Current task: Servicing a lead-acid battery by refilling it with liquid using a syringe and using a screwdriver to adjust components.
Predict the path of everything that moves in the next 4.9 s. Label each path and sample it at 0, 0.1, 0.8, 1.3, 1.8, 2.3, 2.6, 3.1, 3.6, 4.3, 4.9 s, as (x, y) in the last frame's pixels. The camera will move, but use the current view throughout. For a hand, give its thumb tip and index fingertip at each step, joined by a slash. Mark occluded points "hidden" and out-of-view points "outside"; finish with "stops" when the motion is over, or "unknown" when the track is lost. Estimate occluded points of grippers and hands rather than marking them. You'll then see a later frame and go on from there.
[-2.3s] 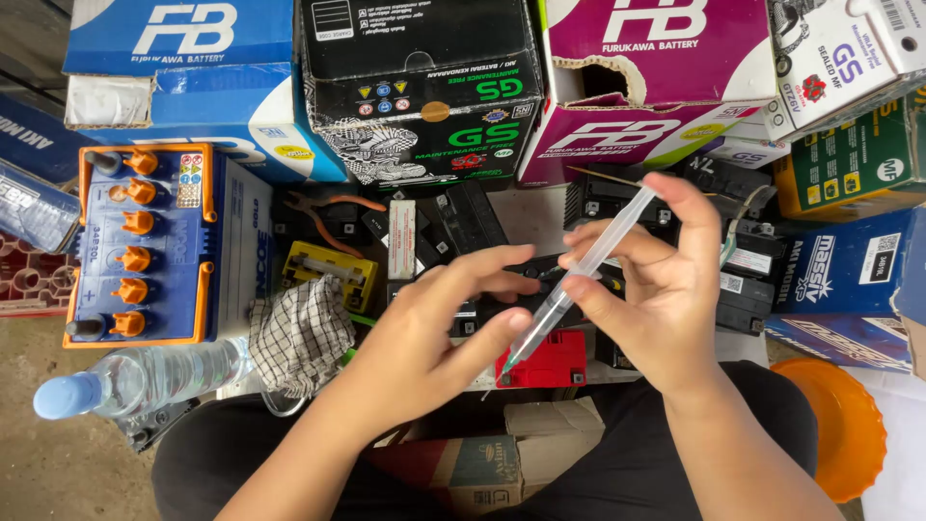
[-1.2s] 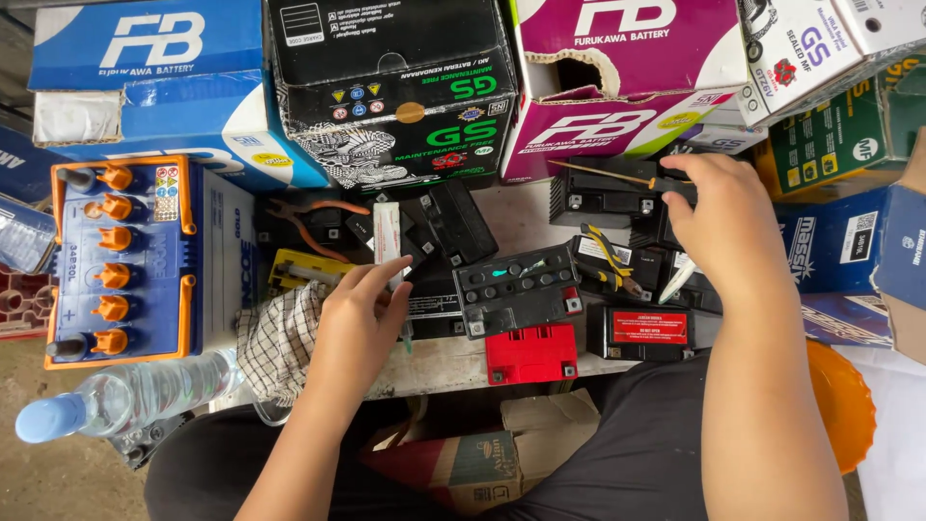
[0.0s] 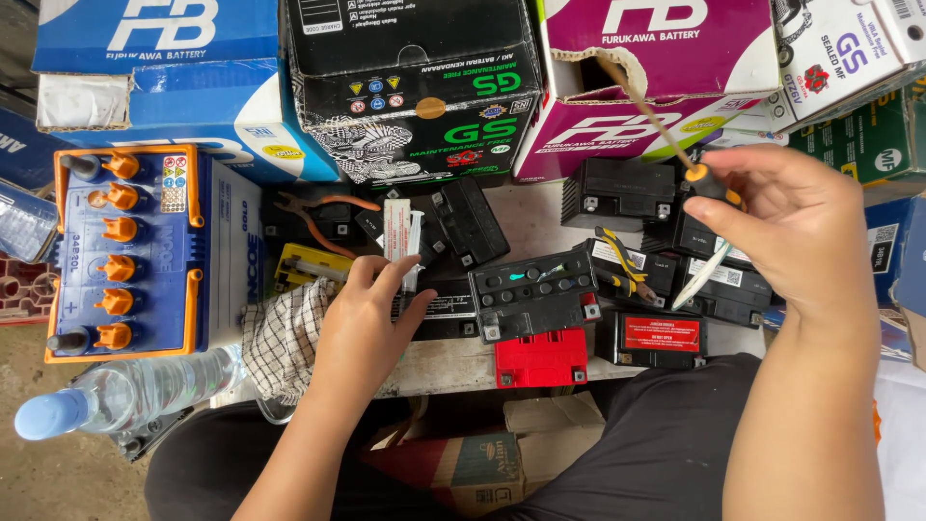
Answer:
screwdriver with black and orange handle: (686, 162) (698, 153) (688, 226) (661, 253) (650, 257) (656, 240) (653, 234) (645, 230) (651, 234) stops
left hand: (428, 298)/(414, 259) (426, 292)/(406, 252) (511, 358)/(478, 283) (513, 358)/(488, 292) (512, 358)/(501, 300) stops
right hand: (700, 215)/(713, 162) (711, 218)/(741, 147) (778, 173)/(828, 100) (756, 215)/(829, 162) (748, 221)/(814, 173) (730, 194)/(780, 160) (725, 185)/(764, 153) (710, 180)/(746, 156) (723, 183)/(762, 153) (708, 180)/(741, 156) (719, 185)/(758, 161)

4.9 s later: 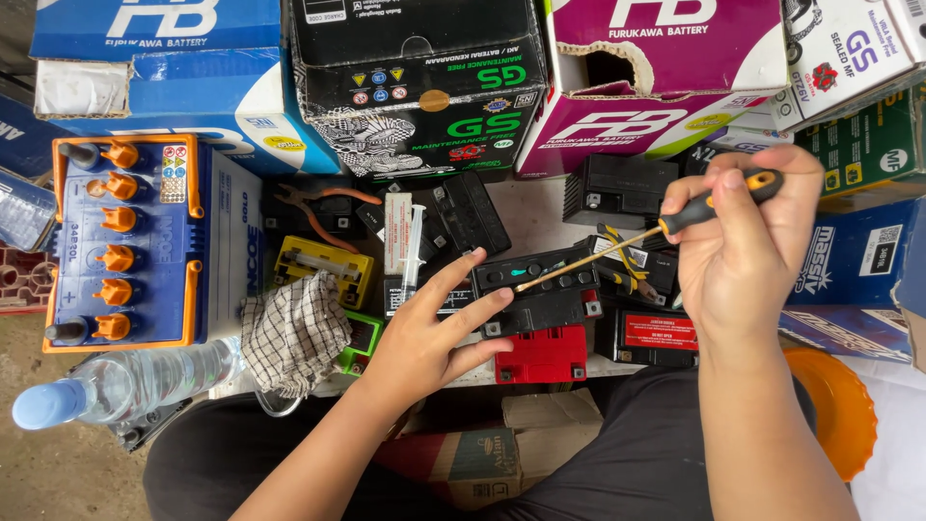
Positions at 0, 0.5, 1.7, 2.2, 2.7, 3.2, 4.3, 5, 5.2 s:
screwdriver with black and orange handle: (660, 227) (649, 225) (673, 262) (662, 280) (655, 280) (656, 278) (684, 276) stops
left hand: (510, 351)/(505, 294) (512, 349)/(506, 290) (514, 352)/(504, 292) (514, 348)/(505, 291) (514, 349)/(502, 290) (519, 349)/(501, 289) (527, 322)/(524, 293) (486, 286)/(484, 270) (487, 287)/(487, 269)
right hand: (724, 180)/(764, 155) (709, 176)/(743, 155) (745, 225)/(795, 211) (736, 254)/(769, 244) (725, 254)/(751, 248) (729, 254)/(761, 247) (768, 249)/(803, 241) (759, 242)/(792, 233) (760, 241)/(791, 232)

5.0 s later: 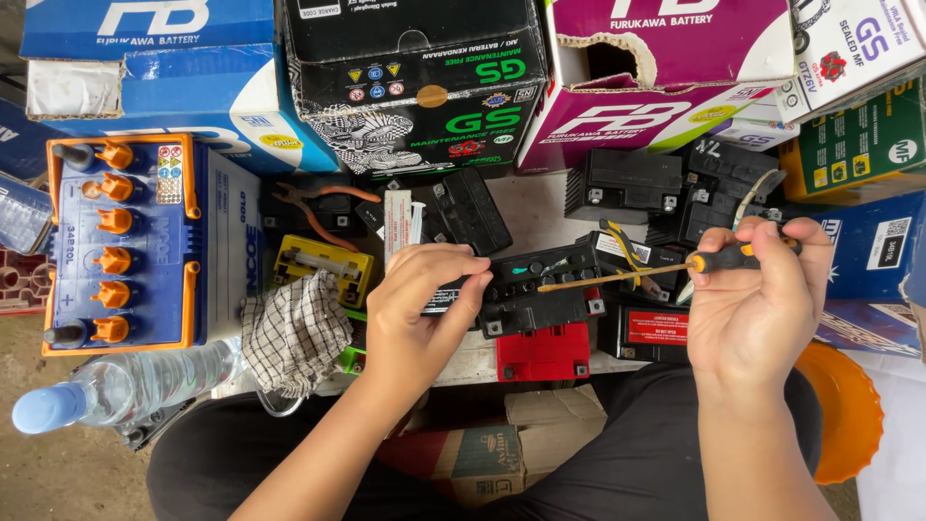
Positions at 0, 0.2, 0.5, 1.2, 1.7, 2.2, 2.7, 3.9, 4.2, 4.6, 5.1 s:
clear plastic syringe: (415, 229) (415, 229) (415, 229) (415, 229) (415, 229) (415, 229) (415, 229) (415, 229) (415, 229) (415, 229) (414, 253)
screwdriver with black and orange handle: (681, 266) (684, 265) (711, 244) (726, 185) (715, 178) (718, 173) (717, 173) (713, 175) (700, 182) (689, 183) (684, 183)
left hand: (484, 283)/(482, 267) (486, 284)/(486, 266) (488, 290)/(488, 261) (490, 293)/(497, 273) (490, 292)/(495, 277) (490, 287)/(487, 261) (492, 292)/(491, 274) (492, 303)/(495, 277) (493, 302)/(495, 277) (491, 305)/(487, 265) (427, 252)/(399, 205)
right hand: (764, 235)/(797, 225) (765, 234)/(796, 224) (794, 225)/(826, 215) (788, 188)/(821, 170) (774, 181)/(801, 164) (778, 178)/(811, 158) (779, 174)/(810, 154) (759, 186)/(764, 173) (725, 204)/(734, 187) (713, 207)/(718, 188) (708, 205)/(723, 181)

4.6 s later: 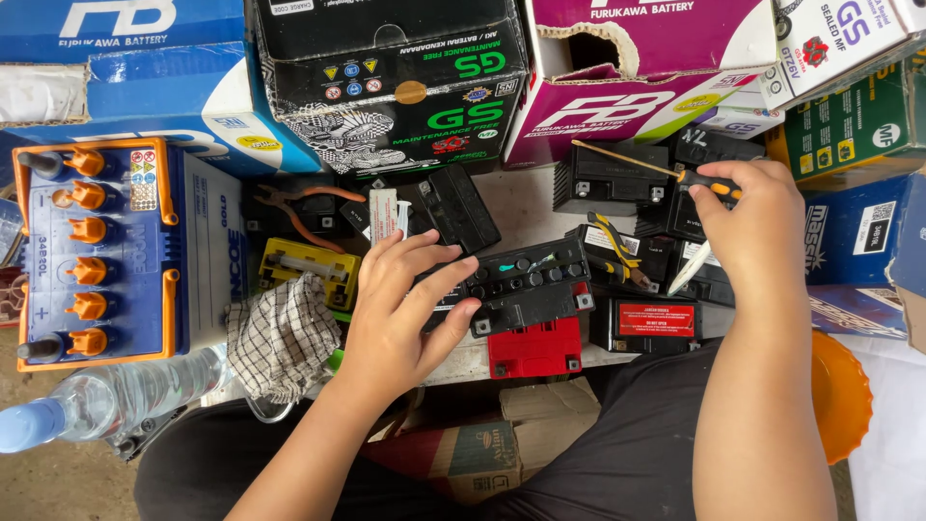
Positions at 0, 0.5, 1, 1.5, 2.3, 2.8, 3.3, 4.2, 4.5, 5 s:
clear plastic syringe: (402, 221) (396, 254) (379, 259) (413, 355) (612, 159) (643, 160) (616, 179) (601, 194) stops
screwdriver with black and orange handle: (673, 174) (667, 174) (553, 161) stops
left hand: (478, 304)/(471, 264) (412, 252)/(381, 205) (403, 252)/(368, 204) (465, 398)/(351, 259) (485, 339)/(468, 259) (488, 346)/(464, 248) stops
right hand: (699, 196)/(704, 177) (695, 195)/(709, 170) (719, 167)/(755, 115) (482, 426)/(500, 326) (603, 217)/outside (617, 212)/(803, 31) (599, 232)/(749, 58) (591, 242)/(714, 92) (588, 244)/(708, 97) (588, 246)/(705, 97)

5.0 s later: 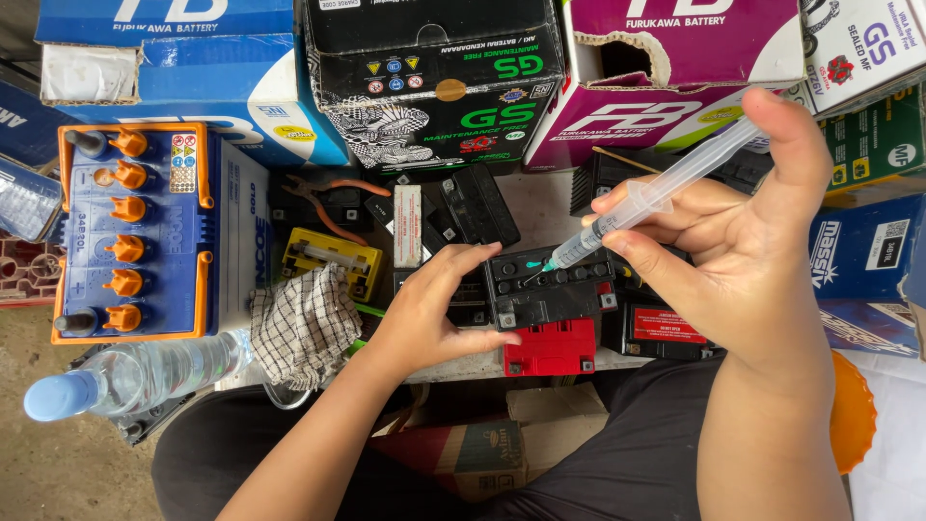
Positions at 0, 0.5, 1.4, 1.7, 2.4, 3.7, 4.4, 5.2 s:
clear plastic syringe: (651, 197) (650, 197) (645, 205) (644, 205) (642, 209) (636, 213) stops
right hand: (624, 248)/(756, 110) (624, 247)/(754, 111) (621, 252)/(741, 126) (620, 253)/(737, 129) (621, 256)/(733, 140) (618, 257)/(722, 153) (619, 255)/(716, 158) (618, 256)/(709, 167)

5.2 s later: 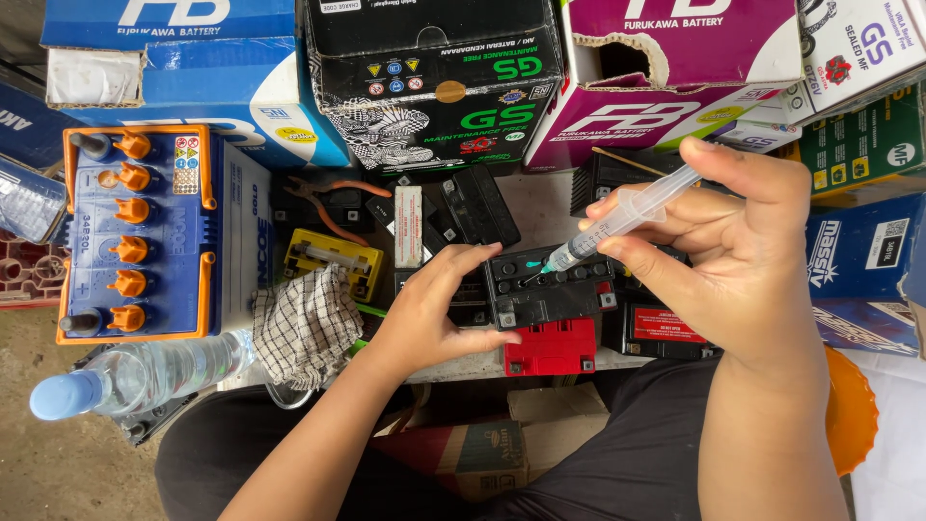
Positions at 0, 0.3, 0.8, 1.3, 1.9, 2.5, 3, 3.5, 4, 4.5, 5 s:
clear plastic syringe: (628, 216) (624, 217) (621, 219) (619, 219) (614, 222) (610, 225) (603, 229) (706, 186) (738, 166) (721, 172) (715, 172)
right hand: (617, 256)/(705, 167) (615, 257)/(702, 166) (613, 256)/(689, 166) (614, 257)/(686, 166) (612, 258)/(677, 173) (612, 256)/(672, 179) (612, 254)/(650, 189) (709, 196)/(779, 77) (824, 123)/(773, 86) (793, 129)/(751, 117) (787, 133)/(738, 125)

